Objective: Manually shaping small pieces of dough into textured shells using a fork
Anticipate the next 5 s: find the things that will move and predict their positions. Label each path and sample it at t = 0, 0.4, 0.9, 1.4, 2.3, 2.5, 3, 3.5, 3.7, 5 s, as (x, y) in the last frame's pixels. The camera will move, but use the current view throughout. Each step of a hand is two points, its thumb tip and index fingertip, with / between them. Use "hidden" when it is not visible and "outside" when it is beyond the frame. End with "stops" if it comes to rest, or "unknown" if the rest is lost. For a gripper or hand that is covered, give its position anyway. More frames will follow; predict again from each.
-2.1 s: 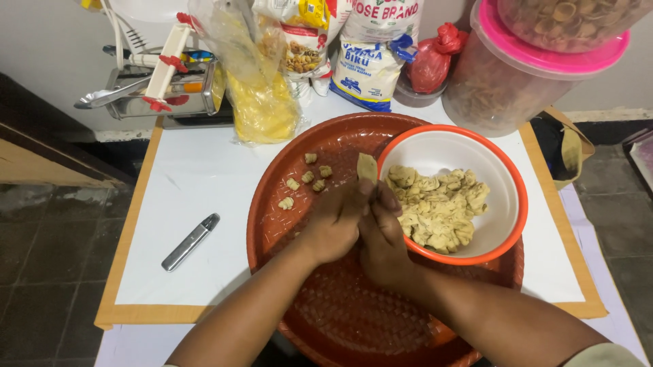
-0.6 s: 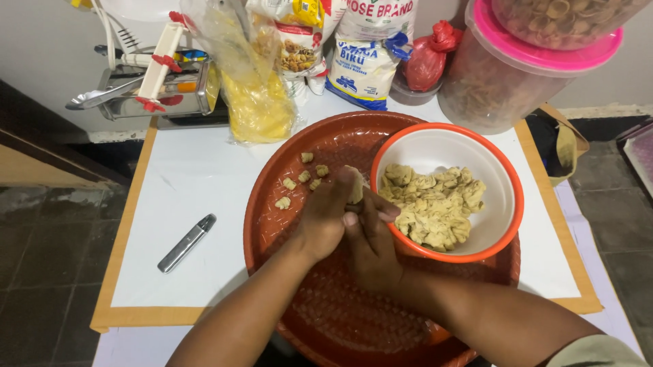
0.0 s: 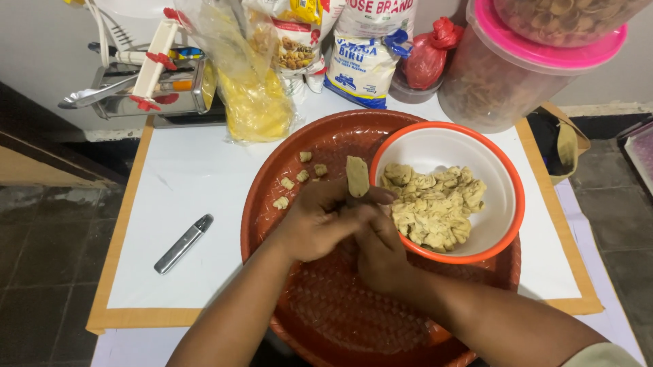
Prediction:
metal fork: (359, 201) (343, 207) (340, 200) (337, 207) (337, 204) (338, 204) (338, 209) (327, 228) (321, 231) (292, 275)
small dough piece: (357, 175) (336, 181) (325, 177) (328, 178) (327, 172) (328, 177) (325, 182) (309, 204) (303, 206) (298, 198)
left hand: (376, 210)/(385, 200) (346, 196)/(336, 190) (326, 201)/(319, 190) (332, 188)/(328, 176) (324, 176)/(327, 169) (331, 180)/(332, 169) (324, 191)/(326, 173) (310, 223)/(305, 212) (308, 219)/(297, 220) (289, 204)/(304, 192)
right hand: (356, 214)/(345, 231) (352, 219)/(340, 230) (341, 215)/(326, 228) (337, 214)/(320, 226) (339, 214)/(322, 227) (340, 212)/(323, 226) (341, 217)/(324, 229) (328, 237)/(316, 246) (326, 238)/(314, 249) (308, 280)/(307, 284)

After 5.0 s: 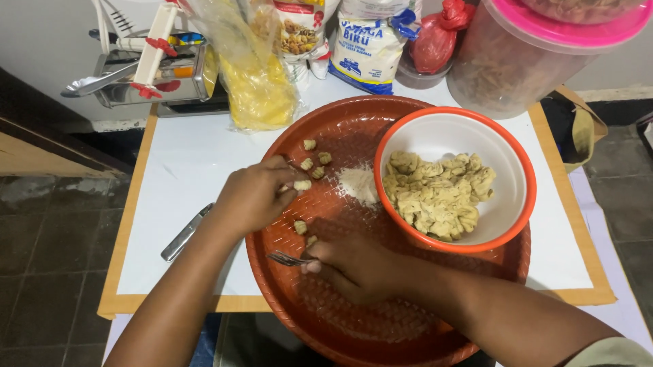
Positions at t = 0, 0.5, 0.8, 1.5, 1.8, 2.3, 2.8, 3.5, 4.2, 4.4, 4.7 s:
metal fork: (296, 262) (294, 265) (292, 267) (293, 269) (293, 269) (325, 245) (455, 130) (426, 162) (433, 155) (450, 151) (457, 161)
small dough piece: (302, 186) (312, 202) (313, 204) (305, 192) (305, 195) (307, 190) (307, 192) stops
small dough piece: hidden hidden hidden hidden hidden hidden hidden (401, 164) (401, 146) (421, 140) (436, 141)
left hand: (293, 192)/(308, 179) (286, 200)/(306, 192) (304, 207)/(315, 199) (304, 197)/(303, 190) (300, 201)/(305, 194) (327, 196)/(321, 183) (379, 157)/(390, 157) (383, 154)/(385, 163) (396, 162)/(396, 132) (430, 168)/(419, 124) (440, 154)/(440, 138)
right hand: (312, 267)/(311, 272) (312, 269)/(308, 270) (312, 272)/(310, 272) (312, 274)/(307, 274) (313, 272)/(310, 275) (332, 250)/(314, 250) (469, 140)/(468, 119) (445, 163)/(450, 167) (435, 161)/(426, 153) (450, 160)/(438, 145) (456, 178)/(444, 124)

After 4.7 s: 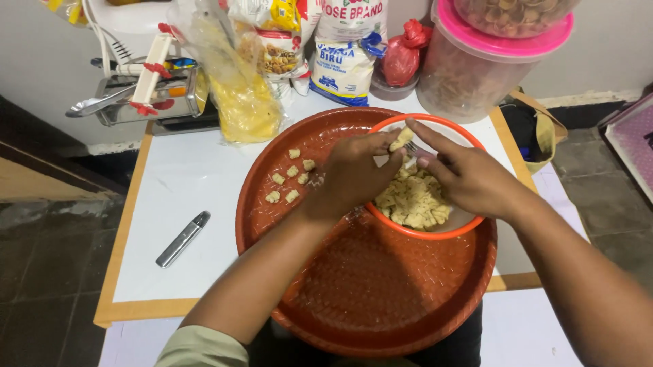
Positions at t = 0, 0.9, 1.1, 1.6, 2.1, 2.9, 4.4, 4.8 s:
metal fork: (420, 154) (446, 144) (436, 148) (424, 140) (430, 111) (365, 119) hidden (337, 160)
small dough piece: (402, 139) (436, 117) (429, 119) (423, 114) (429, 83) (295, 112) (332, 141) (326, 143)
left hand: (406, 149)/(405, 136) (433, 143)/(434, 106) (427, 138)/(430, 119) (402, 140)/(397, 143) (394, 154)/(408, 150) (289, 111)/(327, 129) (336, 143)/(339, 123) (321, 143)/(339, 127)
right hand: (420, 168)/(407, 123) (460, 153)/(430, 113) (450, 159)/(425, 111) (432, 149)/(427, 111) (424, 124)/(436, 72) (371, 121)/(354, 124) (380, 137)/(389, 126) (341, 163)/(348, 185)

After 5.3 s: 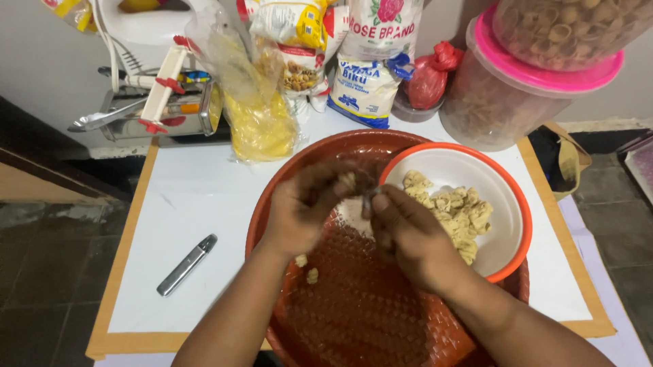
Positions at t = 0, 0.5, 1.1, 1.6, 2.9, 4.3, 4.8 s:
metal fork: (371, 197) (402, 222) (361, 258) (362, 268) (365, 257) (369, 259) (382, 235)
small dough piece: (348, 181) (348, 203) (330, 157) (329, 159) (328, 159) (319, 153) (346, 171)
left hand: (349, 186)/(351, 162) (364, 204)/(363, 192) (336, 163)/(326, 150) (334, 163)/(327, 152) (333, 163)/(327, 153) (315, 155)/(317, 139) (341, 168)/(344, 162)
right hand: (377, 196)/(363, 212) (391, 197)/(379, 199) (351, 241)/(345, 238) (353, 266)/(348, 240) (357, 255)/(342, 265) (366, 277)/(358, 281) (382, 248)/(406, 289)

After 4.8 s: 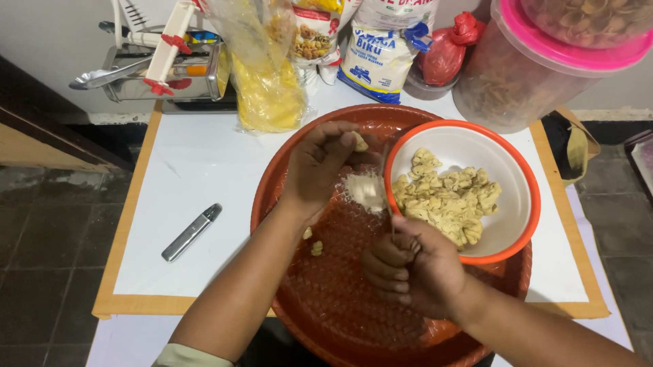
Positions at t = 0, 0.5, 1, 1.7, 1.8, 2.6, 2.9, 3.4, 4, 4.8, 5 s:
metal fork: (393, 207) (373, 187) (368, 184) (375, 191) (375, 191) (366, 187) (372, 188) (371, 188) (378, 182) (339, 192) (358, 193)
small dough piece: (358, 142) (358, 146) (362, 147) (367, 152) (368, 158) (361, 155) (368, 155) (367, 157) (366, 141) (335, 133) (367, 162)
left hand: (353, 137)/(357, 132) (348, 141)/(361, 127) (348, 151)/(364, 116) (360, 156)/(381, 122) (360, 159)/(386, 131) (349, 150)/(356, 105) (357, 151)/(389, 133) (357, 153)/(387, 154) (356, 156)/(380, 129) (314, 136)/(341, 186) (343, 148)/(362, 198)
right hand: (392, 220)/(414, 261) (381, 201)/(390, 242) (375, 197)/(382, 237) (380, 206)/(389, 250) (382, 209)/(389, 251) (372, 201)/(383, 244) (377, 202)/(386, 251) (375, 203)/(384, 250) (382, 200)/(371, 226) (393, 193)/(387, 194) (396, 162)/(385, 138)

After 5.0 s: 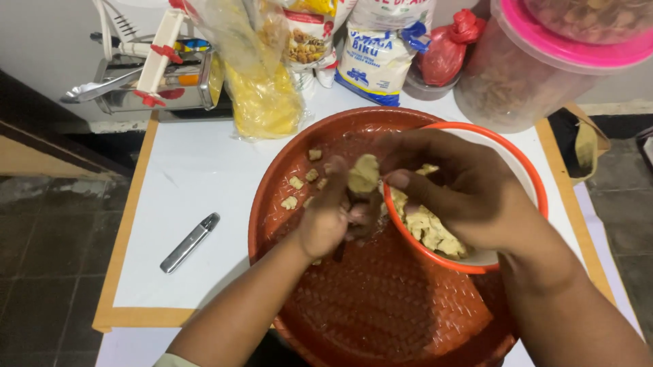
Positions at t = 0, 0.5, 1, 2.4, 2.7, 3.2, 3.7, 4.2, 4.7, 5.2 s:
metal fork: (355, 206) (382, 225) (398, 227) (366, 192) (358, 190) (357, 176) (360, 171) (361, 181) (364, 184) (361, 190)
small dough piece: (363, 173) (407, 213) (416, 216) (374, 167) (364, 164) (362, 150) (368, 141) (366, 157) (371, 158) (372, 164)
left hand: (338, 160)/(359, 211) (390, 204)/(375, 243) (403, 217)/(379, 249) (367, 175)/(357, 206) (360, 171)/(350, 200) (355, 159)/(347, 192) (358, 162)/(360, 199) (360, 167)/(359, 198) (360, 169)/(352, 204) (361, 174)/(354, 200)
right hand: (394, 174)/(382, 148) (411, 238)/(397, 194) (422, 226)/(410, 207) (402, 185)/(371, 161) (398, 178)/(370, 153) (401, 178)/(364, 149) (400, 175)/(366, 147) (414, 175)/(375, 142) (425, 161)/(371, 145) (417, 165)/(372, 169)

